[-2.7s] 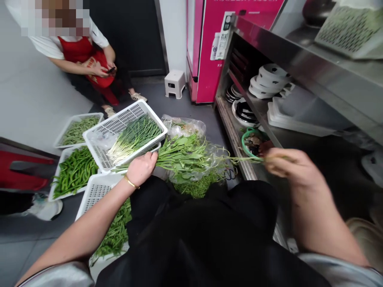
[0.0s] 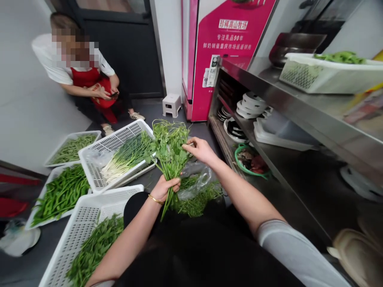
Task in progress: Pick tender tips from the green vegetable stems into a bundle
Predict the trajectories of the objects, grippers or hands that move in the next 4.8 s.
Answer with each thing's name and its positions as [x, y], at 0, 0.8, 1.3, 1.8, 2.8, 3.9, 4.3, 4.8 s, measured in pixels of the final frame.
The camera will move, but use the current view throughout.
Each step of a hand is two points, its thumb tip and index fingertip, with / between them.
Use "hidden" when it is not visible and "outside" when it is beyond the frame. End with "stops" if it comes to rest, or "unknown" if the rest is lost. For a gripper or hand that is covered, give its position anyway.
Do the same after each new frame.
bunch of leafy green stems: [171, 155] [171, 162] [170, 166] [154, 162] [168, 167] [172, 172] [179, 172] [182, 173]
left hand: [179, 180]/[181, 175] [179, 178]/[178, 178] [181, 178]/[180, 177] [161, 177]/[159, 183] [172, 193]/[173, 190] [179, 196]/[180, 194] [185, 202]/[185, 203] [185, 204]/[186, 205]
right hand: [184, 148]/[187, 147] [198, 168]/[197, 167] [183, 184]/[186, 184] [216, 201]/[215, 199] [213, 163]/[213, 164] unknown

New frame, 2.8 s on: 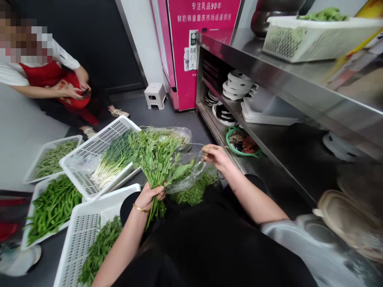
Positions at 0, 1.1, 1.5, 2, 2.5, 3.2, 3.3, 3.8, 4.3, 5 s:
bunch of leafy green stems: [156, 163] [161, 167] [168, 167] [171, 167] [162, 165] [172, 166] [175, 167] [175, 165] [175, 168] [178, 168]
left hand: [164, 189]/[165, 186] [172, 191]/[173, 188] [178, 196]/[179, 196] [179, 197]/[180, 198] [172, 187]/[173, 188] [179, 187]/[181, 188] [182, 186]/[183, 189] [181, 186]/[179, 186] [177, 186]/[175, 186] [181, 189]/[181, 181]

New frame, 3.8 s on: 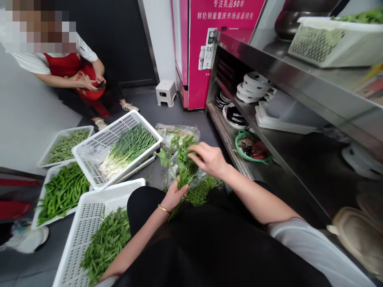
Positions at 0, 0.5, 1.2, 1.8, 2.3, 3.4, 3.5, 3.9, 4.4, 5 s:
bunch of leafy green stems: [185, 163] [185, 166] [188, 167] [194, 166] [185, 164] [184, 164] [187, 167] [184, 166] [191, 166] [191, 170]
left hand: [190, 185]/[188, 185] [186, 185]/[184, 185] [190, 188]/[189, 180] [192, 189]/[192, 179] [186, 186]/[185, 186] [190, 182]/[191, 185] [188, 182]/[191, 185] [182, 176]/[190, 180] [184, 177]/[189, 186] [185, 179]/[195, 189]
right hand: [191, 156]/[189, 151] [236, 147]/[235, 150] [192, 162]/[189, 164] [212, 150]/[210, 143] [237, 150]/[233, 153] [188, 151]/[192, 152] [184, 151]/[189, 154] [188, 166]/[187, 169] [277, 132]/[268, 140] [198, 161]/[194, 159]

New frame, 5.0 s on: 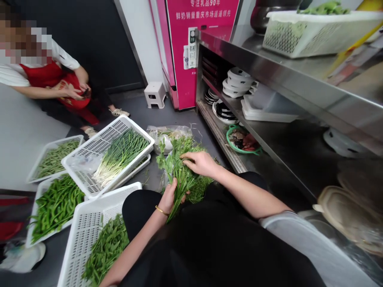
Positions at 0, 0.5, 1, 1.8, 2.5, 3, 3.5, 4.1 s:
left hand: [176, 178]/[187, 186] [178, 179]/[187, 177] [177, 180]/[187, 180] [179, 181]/[183, 186] [179, 181]/[186, 185] [174, 179]/[186, 186] [177, 182]/[189, 186] [181, 183]/[192, 186]
right hand: [185, 158]/[182, 157] [200, 149]/[193, 154] [187, 147]/[193, 149] [203, 145]/[200, 143] [186, 151]/[186, 152] [191, 155]/[187, 154] [188, 151]/[190, 151] [197, 149]/[197, 148]

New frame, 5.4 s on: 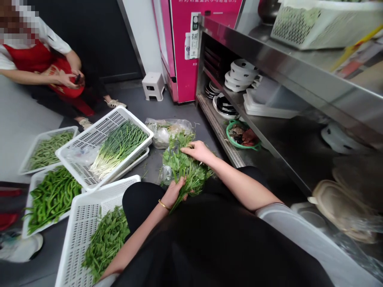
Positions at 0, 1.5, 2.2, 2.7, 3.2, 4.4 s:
bunch of leafy green stems: [186, 170] [189, 167] [192, 172] [189, 169] [168, 160] [185, 171]
left hand: [184, 177]/[192, 182] [182, 176]/[190, 188] [184, 183]/[182, 197] [178, 178]/[179, 193] [159, 169]/[171, 171] [173, 179]/[182, 187]
right hand: [181, 149]/[190, 155] [242, 97]/[232, 108] [207, 163]/[205, 164] [210, 139]/[210, 140] [206, 149]/[202, 147] [197, 145]/[203, 149]

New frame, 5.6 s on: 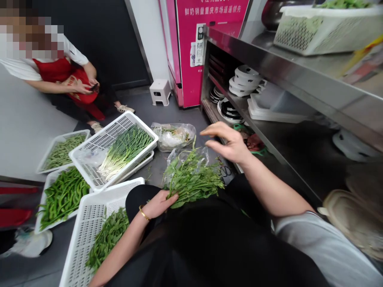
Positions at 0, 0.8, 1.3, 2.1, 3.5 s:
bunch of leafy green stems: [190, 180] [190, 184] [192, 192] [188, 184] [168, 164]
left hand: [179, 196]/[171, 205] [176, 200]/[170, 208] [180, 201]/[173, 209] [178, 197]/[168, 209] [176, 183]/[176, 182]
right hand: [208, 142]/[202, 135] [224, 148]/[223, 145] [199, 171]/[199, 172] [194, 160]/[197, 163] [178, 167]/[176, 162]

